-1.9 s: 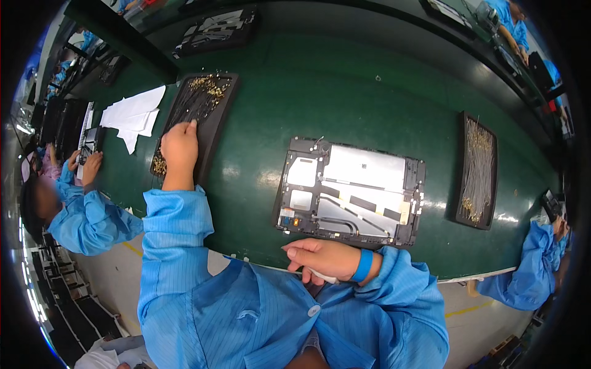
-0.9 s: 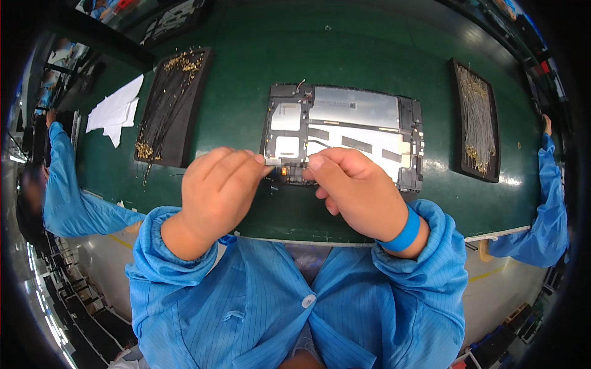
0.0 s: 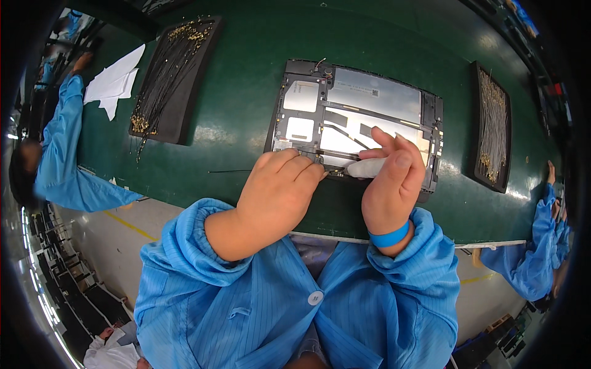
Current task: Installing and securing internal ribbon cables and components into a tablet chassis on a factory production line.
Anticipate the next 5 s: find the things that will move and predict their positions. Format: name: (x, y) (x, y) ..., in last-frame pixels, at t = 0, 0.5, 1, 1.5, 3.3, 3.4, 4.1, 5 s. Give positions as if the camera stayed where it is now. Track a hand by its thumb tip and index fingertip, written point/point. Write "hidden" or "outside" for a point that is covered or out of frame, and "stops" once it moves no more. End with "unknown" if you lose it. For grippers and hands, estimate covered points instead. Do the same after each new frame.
white tape-wrapped pressing tool: (366, 168) (364, 163) (363, 158) hidden hidden hidden hidden (425, 189)
thin gray antenna cable: hidden hidden hidden hidden (501, 163) (501, 163) (333, 169) (356, 167)
left hand: (314, 181)/(321, 170) (307, 186)/(317, 169) (256, 153)/(264, 152) (311, 185)/(314, 180) (320, 178)/(317, 174) (322, 180)/(318, 173) (352, 202)/(359, 194) (369, 183)/(378, 175)
right hand: (396, 156)/(392, 133) (321, 170)/(330, 160) (397, 131)/(383, 119) (334, 137)/(335, 115) (495, 184)/(484, 190) (500, 184)/(487, 188) (390, 204)/(369, 215) (451, 192)/(454, 167)

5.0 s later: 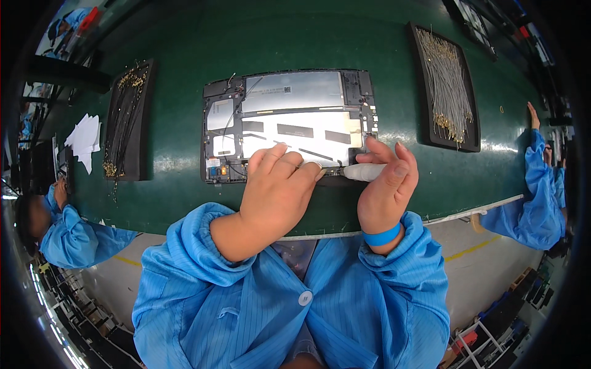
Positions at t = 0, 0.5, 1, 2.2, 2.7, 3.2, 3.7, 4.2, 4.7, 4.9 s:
open tablet chassis on foam pad: hidden hidden hidden hidden hidden hidden hidden hidden (506, 32) (274, 164)
white tape-wrapped pressing tool: (363, 172) (344, 170) (367, 157) (320, 57) hidden hidden hidden hidden (529, 65) (489, 102)
left hand: (309, 179)/(315, 169) (310, 180)/(314, 168) (290, 161)/(294, 150) (190, 118)/(197, 117) (205, 115)/(206, 116) (205, 126)/(206, 126) (208, 119)/(209, 119) (210, 124)/(211, 124) (188, 122)/(198, 120) (158, 138)/(172, 134)
right hand: (394, 168)/(395, 140) (351, 169)/(352, 156) (393, 123)/(382, 112) (327, 1)/(324, 15) unknown

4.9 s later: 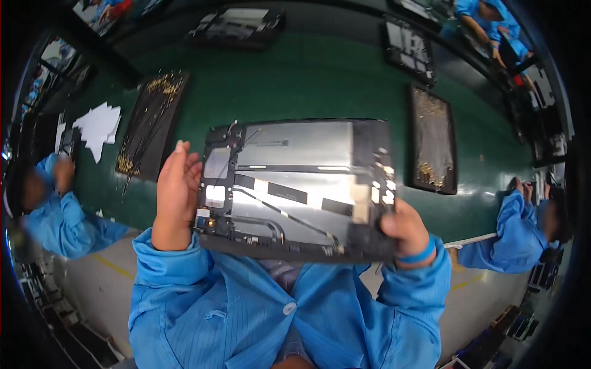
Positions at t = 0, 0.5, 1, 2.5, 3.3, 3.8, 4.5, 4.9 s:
open tablet chassis on foam pad: (295, 187) (281, 162) (283, 162) (284, 160) (282, 162) (285, 168) (302, 177) (301, 170)
white tape-wrapped pressing tool: (461, 153) (391, 201) (382, 192) (354, 194) (352, 205) (345, 210) (365, 170) (366, 162)
left hand: (185, 147)/(195, 147) (268, 207)/(257, 177) (313, 214)/(316, 193) (314, 214)/(319, 192) (323, 215)/(332, 199) (261, 156)/(248, 128) (258, 184)/(247, 188) (273, 48)/(269, 64)
right hand: (387, 221)/(360, 197) (401, 183)/(413, 174) (388, 193)/(397, 185) (354, 218)/(363, 208) (349, 218)/(357, 201) (338, 221)/(346, 210) (364, 186)/(366, 173) (366, 173)/(369, 165)

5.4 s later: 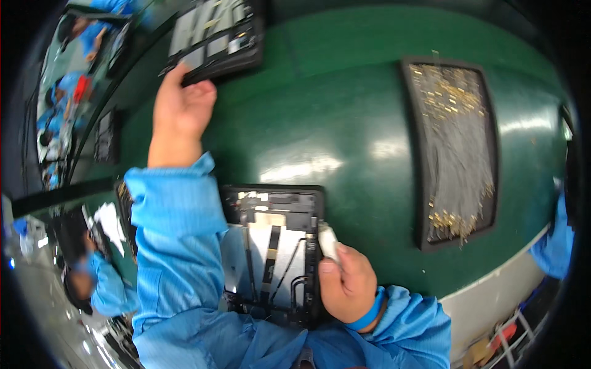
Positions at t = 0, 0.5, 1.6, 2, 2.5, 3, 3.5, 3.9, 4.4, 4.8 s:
open tablet chassis on foam pad: (214, 32) (453, 146) (447, 116) stops
white tape-wrapped pressing tool: (328, 243) (326, 243) (351, 266) (340, 257) (340, 251) (339, 251) (343, 253) (342, 251) (348, 258) (341, 256)
left hand: (182, 64)/(187, 66) (382, 74)/(396, 84) (325, 289)/(312, 259) (327, 276)/(320, 255) (329, 282)/(320, 258) (330, 284)/(322, 260) (331, 283)/(322, 257) stops
right hand: (321, 266)/(334, 248) (319, 260)/(329, 241) (345, 281)/(356, 262) (338, 268)/(346, 250) (342, 265)/(347, 248) (343, 265)/(346, 249) (344, 263)/(346, 249) (344, 259)/(347, 248) (353, 263)/(356, 251) (343, 267)/(346, 252)

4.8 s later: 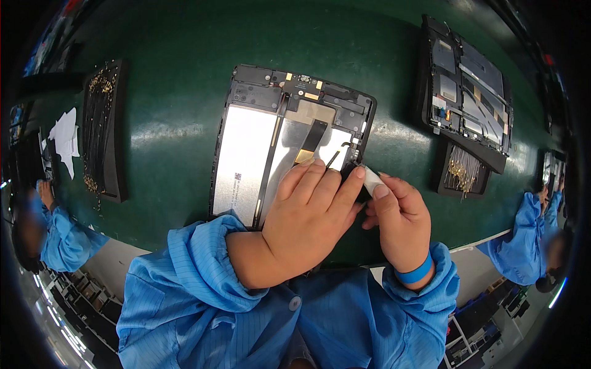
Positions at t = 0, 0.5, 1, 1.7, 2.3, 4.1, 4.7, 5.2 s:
white tape-wrapped pressing tool: (371, 181) (368, 183) (366, 183) (371, 197) (368, 186) (364, 188) (367, 182) (370, 171)
right hand: (377, 191)/(373, 179) (369, 197)/(367, 184) (367, 196)/(365, 182) (371, 216)/(369, 200) (366, 202)/(366, 186) (366, 203)/(365, 187) (377, 186)/(370, 177) (386, 168)/(372, 169)

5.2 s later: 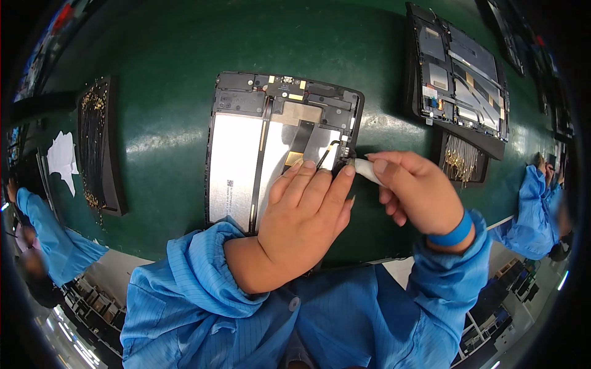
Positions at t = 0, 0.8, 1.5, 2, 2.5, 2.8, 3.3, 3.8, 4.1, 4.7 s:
open tablet chassis on foam pad: (282, 161) (282, 161) (282, 161) (282, 161) (245, 169) (243, 157) (239, 174) stops
white tape-wrapped pressing tool: (367, 170) (355, 187) (348, 182) (371, 42) (358, 138) (448, 219) (460, 196) (478, 268) (330, 290) (322, 233)
thin gray antenna cable: hidden hidden hidden hidden hidden hidden (459, 164) (466, 230) (283, 289) (216, 229)
left hand: (341, 207)/(347, 174) (336, 211)/(343, 177) (334, 203)/(336, 166) (216, 262)/(204, 238) (139, 175)/(149, 162) (130, 135)/(136, 121) (141, 203)/(138, 183) (224, 277)/(205, 266) (283, 297)/(289, 294) (263, 230)/(268, 224)
right hand: (383, 166)/(370, 167) (365, 197)/(357, 177) (364, 185)/(351, 173) (351, 65)/(370, 26) (344, 168)/(354, 142) (436, 228)/(446, 200) (458, 184)/(458, 177) (460, 258)/(470, 244) (306, 304)/(309, 259) (352, 228)/(355, 181)

